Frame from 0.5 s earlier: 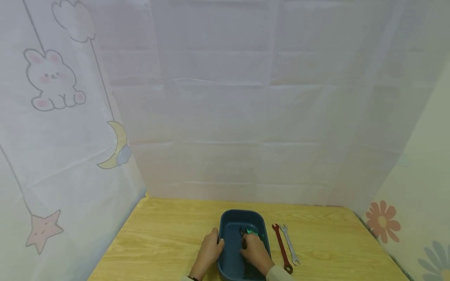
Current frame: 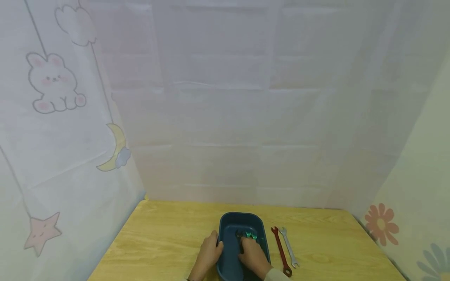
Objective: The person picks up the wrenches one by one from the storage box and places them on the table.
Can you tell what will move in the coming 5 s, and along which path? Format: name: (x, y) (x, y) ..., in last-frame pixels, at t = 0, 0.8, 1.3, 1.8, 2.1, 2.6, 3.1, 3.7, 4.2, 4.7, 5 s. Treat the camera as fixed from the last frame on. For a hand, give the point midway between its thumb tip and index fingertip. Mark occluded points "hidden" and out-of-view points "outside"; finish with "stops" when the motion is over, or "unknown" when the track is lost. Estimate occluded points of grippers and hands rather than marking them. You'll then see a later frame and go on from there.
black wrench: (246, 255) (243, 256) (242, 256) (241, 256) (239, 255) (238, 255) (239, 254) (240, 251) (241, 250) (242, 248) (242, 246)

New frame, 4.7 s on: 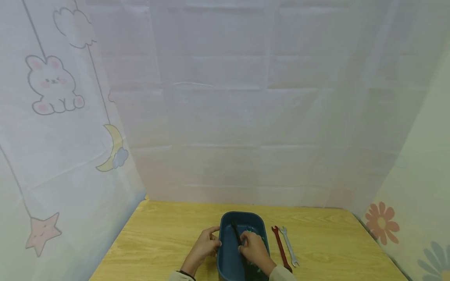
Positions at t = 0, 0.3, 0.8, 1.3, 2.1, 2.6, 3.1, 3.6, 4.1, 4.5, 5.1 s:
black wrench: (241, 247) (242, 246) (243, 243) (246, 242) (248, 240) (250, 240) (254, 238) (259, 236) (263, 235) (265, 235) hidden
right hand: (243, 246) (244, 245) (244, 242) (246, 239) (249, 238) (252, 237) (256, 234) (260, 233) (265, 232) (267, 232) unknown

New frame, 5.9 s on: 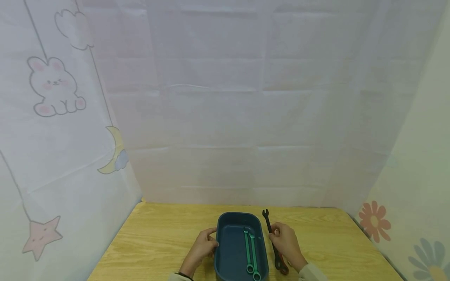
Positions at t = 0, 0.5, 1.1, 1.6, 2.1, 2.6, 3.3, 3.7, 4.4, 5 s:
black wrench: (272, 237) (276, 240) (279, 240) (282, 241) (286, 243) (290, 245) (292, 247) (294, 250) stops
right hand: (275, 234) (279, 236) (282, 238) (285, 239) (290, 241) (293, 242) (296, 246) (298, 248) (299, 251) (299, 252)

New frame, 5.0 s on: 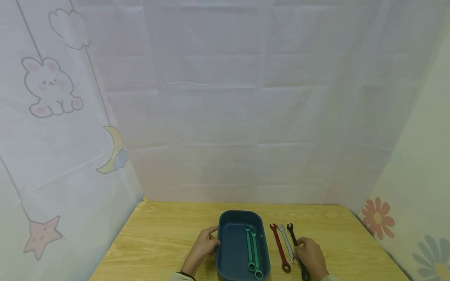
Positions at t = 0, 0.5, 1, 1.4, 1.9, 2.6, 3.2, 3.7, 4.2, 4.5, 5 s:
right hand: (301, 251) (302, 251) (303, 250) (304, 250) (304, 250) (306, 248) (306, 244) (303, 241) (300, 237) stops

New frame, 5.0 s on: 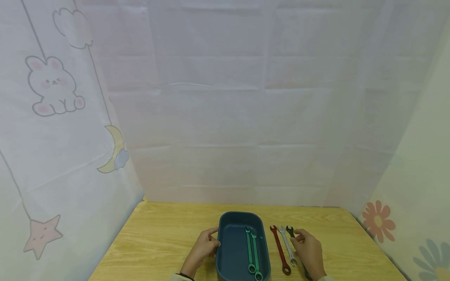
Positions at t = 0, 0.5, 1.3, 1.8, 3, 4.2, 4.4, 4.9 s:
right hand: (298, 238) (293, 235) (285, 234) (282, 234) (273, 235) (268, 241) (268, 242) (269, 246)

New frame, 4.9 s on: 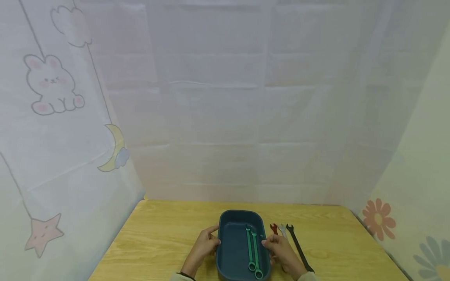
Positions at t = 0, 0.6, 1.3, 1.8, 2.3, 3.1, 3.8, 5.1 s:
left hand: (224, 235) (224, 235) (225, 235) (225, 235) (225, 233) (225, 231) (230, 229) (247, 236)

